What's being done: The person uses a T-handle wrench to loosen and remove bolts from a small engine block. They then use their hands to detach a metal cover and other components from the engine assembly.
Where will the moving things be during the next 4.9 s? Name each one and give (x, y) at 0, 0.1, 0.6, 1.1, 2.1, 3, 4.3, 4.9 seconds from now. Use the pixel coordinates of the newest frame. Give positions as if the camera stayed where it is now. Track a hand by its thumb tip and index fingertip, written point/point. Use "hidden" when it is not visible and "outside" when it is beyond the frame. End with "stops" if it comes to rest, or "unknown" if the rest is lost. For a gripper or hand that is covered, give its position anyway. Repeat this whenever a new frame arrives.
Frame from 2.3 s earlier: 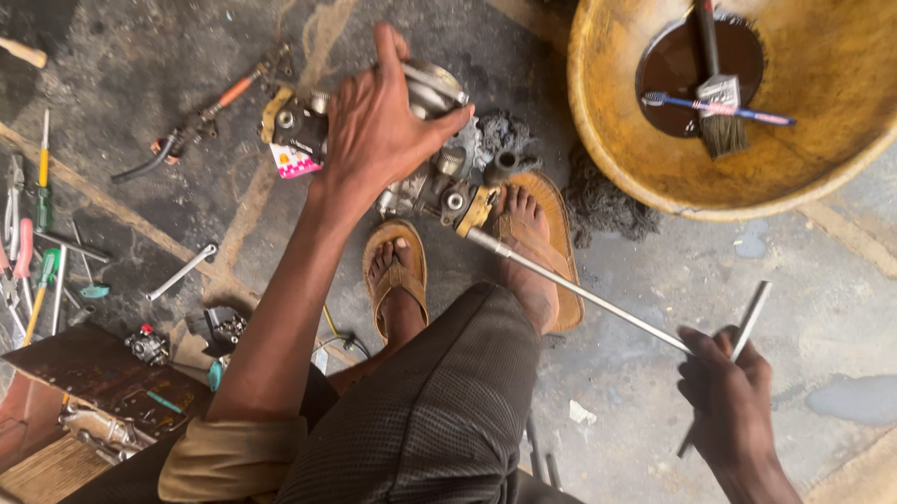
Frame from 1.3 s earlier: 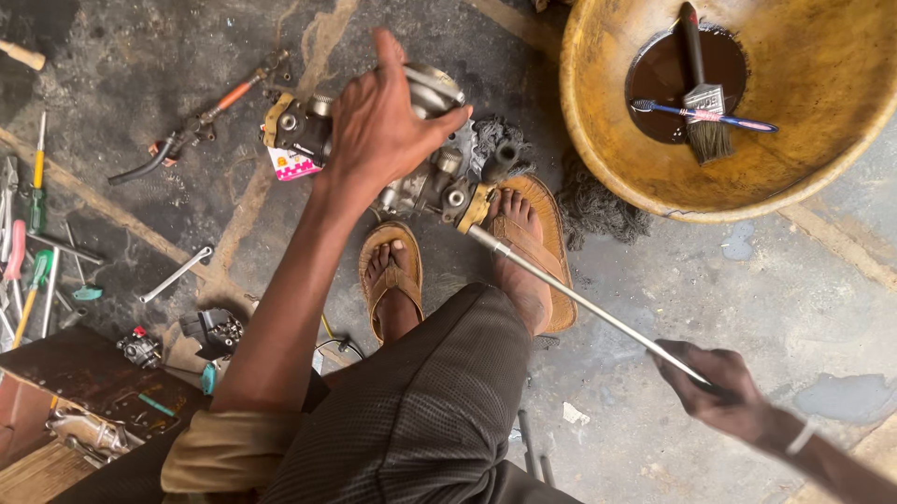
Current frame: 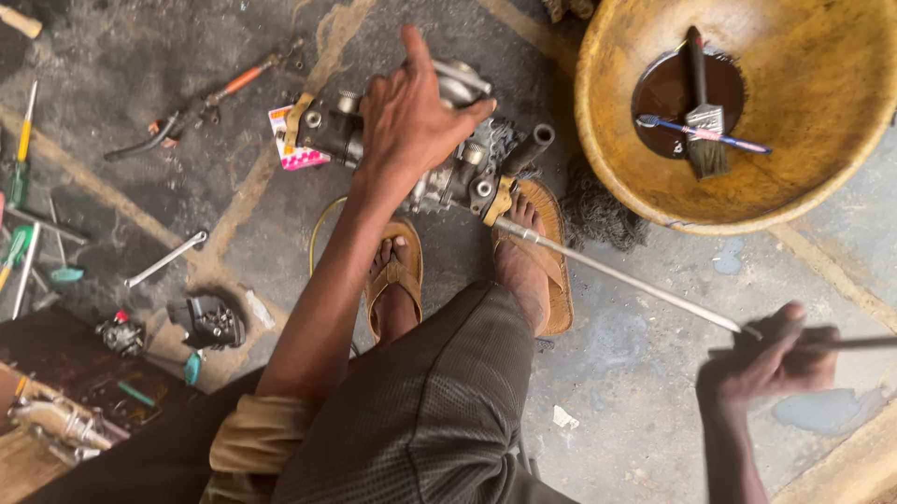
steel T-handle socket wrench: (645, 287) (644, 277) (676, 230) (686, 202) (718, 185) (714, 211) (717, 202) (702, 209)
left hand: (487, 106)/(417, 36) (488, 105)/(422, 41) (477, 88)/(378, 44) (474, 88)/(378, 51) (474, 89)/(391, 55) (472, 96)/(373, 50) (472, 95)/(378, 49) (471, 97)/(371, 48)
right hand: (793, 305)/(776, 332) (807, 286)/(775, 311) (887, 248)/(827, 239) (874, 189)/(875, 181) outside outside/(823, 211) outside/(848, 166) (811, 207)/(804, 204)

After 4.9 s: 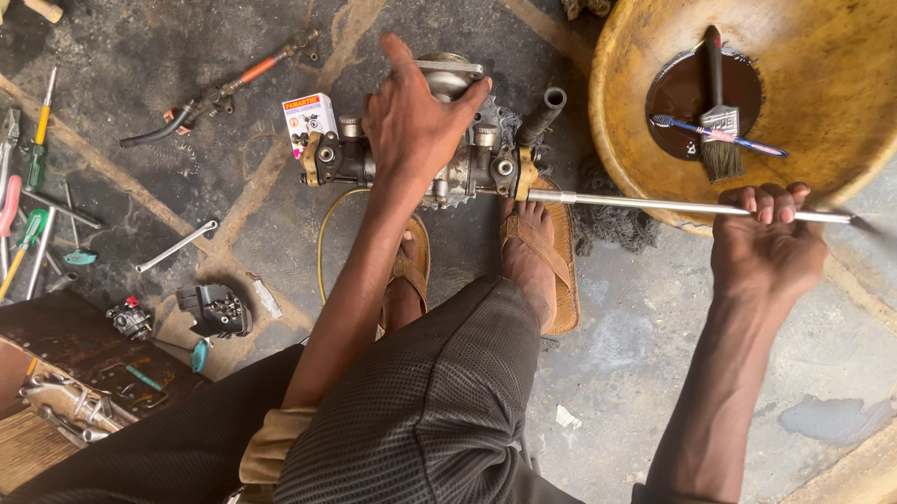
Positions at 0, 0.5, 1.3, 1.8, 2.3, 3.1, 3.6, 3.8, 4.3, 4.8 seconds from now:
steel T-handle socket wrench: (708, 209) (708, 212) (713, 218) (704, 215) (699, 220) (716, 202) (713, 183) (705, 182) (710, 190) (721, 182)
left hand: (482, 88)/(383, 36) (483, 87)/(386, 35) (485, 86)/(387, 32) (485, 87)/(386, 31) (501, 108)/(490, 62) (501, 112)/(483, 80) (494, 107)/(460, 54) stops
right hand: (818, 210)/(811, 206) (879, 233)/(822, 198) (836, 216)/(832, 234) (846, 236)/(819, 214) (842, 240)/(817, 218) (876, 227)/(837, 216) (867, 198)/(809, 193) (888, 205)/(812, 186) (824, 189)/(811, 193) (895, 206)/(851, 163)

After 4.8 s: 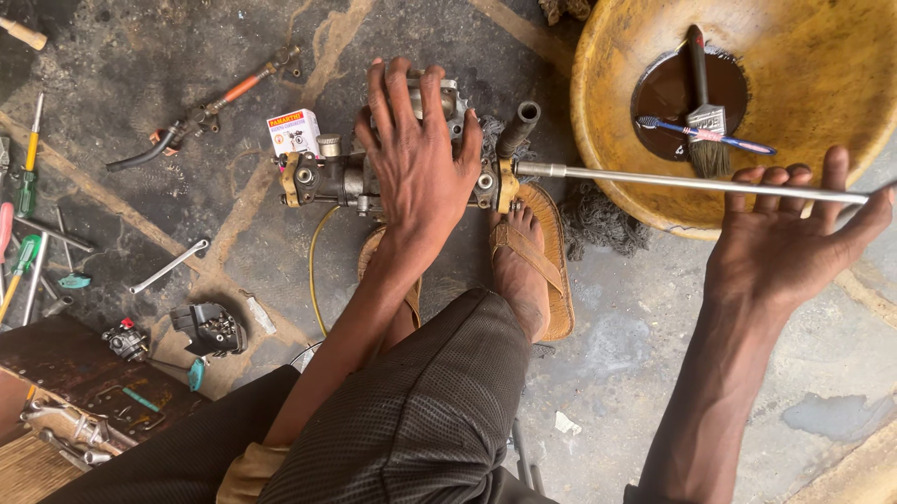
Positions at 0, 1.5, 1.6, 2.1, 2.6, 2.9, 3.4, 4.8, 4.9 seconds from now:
steel T-handle socket wrench: (708, 185) (705, 270) (703, 295) (593, 298) (574, 289) (577, 279) stops
left hand: (470, 119)/(432, 74) (464, 122)/(432, 73) (463, 122)/(432, 73) (465, 120)/(434, 69) (461, 119)/(428, 66) (457, 126)/(428, 66) stops
right hand: (885, 205)/(840, 161) (837, 257)/(809, 304) (818, 288)/(804, 328) (662, 308)/(659, 301) (605, 292)/(587, 286) (549, 212)/(537, 211) (537, 169)/(539, 171) (512, 206)/(514, 213) (514, 207)/(517, 212)

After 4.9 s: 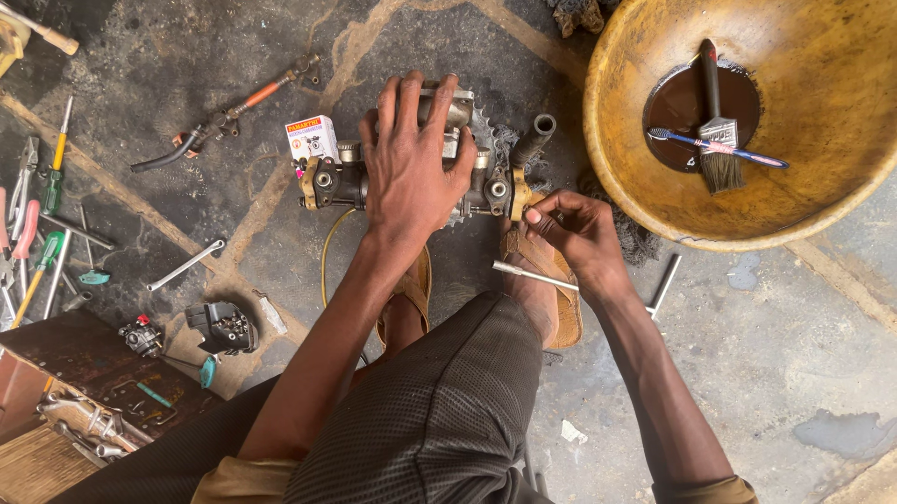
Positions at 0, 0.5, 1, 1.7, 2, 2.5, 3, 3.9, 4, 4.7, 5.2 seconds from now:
long steel bolt: hidden hidden hidden hidden hidden hidden hidden hidden hidden (613, 291) (552, 254)
long steel bolt: (510, 214) (510, 215) (508, 213) (510, 212) (511, 214) (514, 211) (514, 209) (538, 213) (540, 212) (593, 245) (548, 258)
left hand: (466, 138)/(444, 81) (466, 138)/(444, 82) (466, 138)/(445, 81) (468, 137)/(447, 81) (467, 137)/(445, 80) (466, 135)/(446, 77) (466, 133)/(447, 76) (466, 133)/(445, 78) (465, 133)/(444, 78) (469, 131)/(443, 74) (562, 277)/(585, 231)
right hand: (526, 218)/(528, 223) (524, 219)/(527, 222) (523, 213)/(525, 228) (532, 214)/(537, 221) (536, 221)/(541, 219) (536, 213)/(537, 220) (529, 209)/(526, 223) (560, 225)/(565, 215) (557, 222)/(562, 214) (635, 236)/(629, 242) (570, 243)/(569, 245)

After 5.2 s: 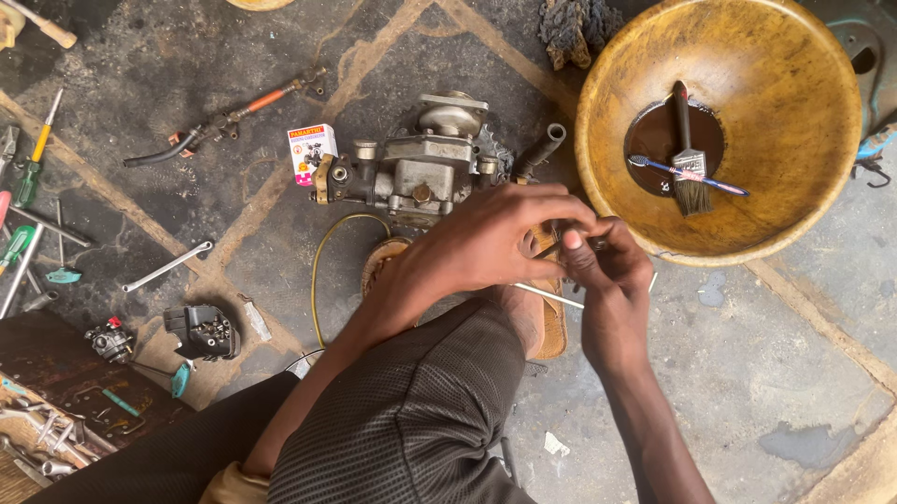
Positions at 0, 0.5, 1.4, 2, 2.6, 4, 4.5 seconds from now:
small metal engine block: (426, 168) (426, 168) (426, 168) (426, 168) (426, 168) (444, 174) (446, 173)
long steel bolt: (558, 244) (554, 272) (502, 257) hidden hidden hidden hidden
long steel bolt: (552, 249) (555, 269) (502, 257) hidden hidden hidden hidden
left hand: (562, 269)/(584, 227) (558, 243)/(569, 215) (510, 227)/(515, 204) (167, 296)/(144, 285) (256, 311)/(254, 302) (338, 191)/(344, 215) (335, 192)/(343, 210)
right hand: (570, 237)/(569, 240) (626, 218)/(571, 204) (610, 219)/(584, 185) (448, 227)/(447, 186) (442, 258)/(431, 216) (467, 190)/(454, 132) (464, 167)/(454, 126)

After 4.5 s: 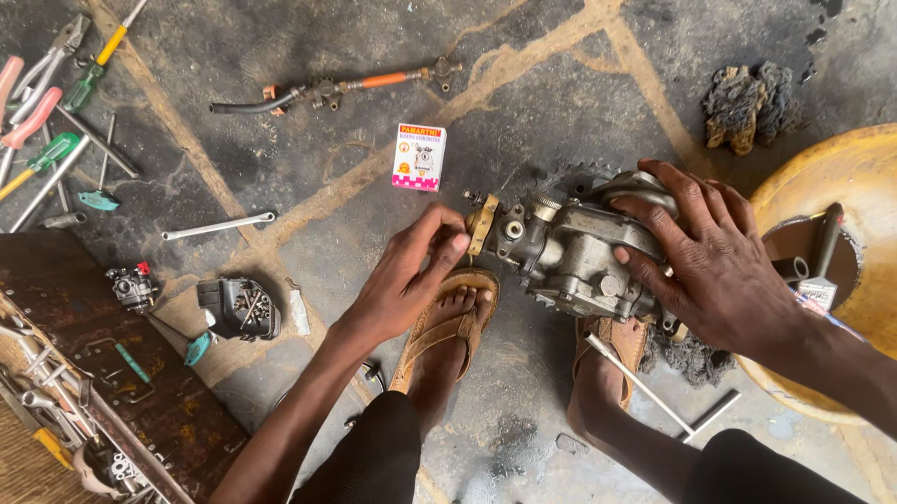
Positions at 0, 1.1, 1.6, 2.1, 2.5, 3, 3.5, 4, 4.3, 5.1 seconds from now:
long steel bolt: (474, 245) (469, 241) (465, 245) (443, 242) (340, 195) (237, 315) hidden hidden hidden hidden
long steel bolt: (475, 196) (475, 196) (475, 196) (475, 196) (475, 196) (475, 196) (475, 196) (478, 203) (400, 190) (248, 326)
left hand: (464, 234)/(454, 245) (461, 239)/(449, 252) (461, 235)/(446, 259) (424, 217)/(415, 254) (318, 213)/(316, 229) (236, 317)/(228, 312) (388, 238)/(391, 206) (478, 204)/(483, 202) (371, 183)/(377, 177) (232, 327)/(227, 313)

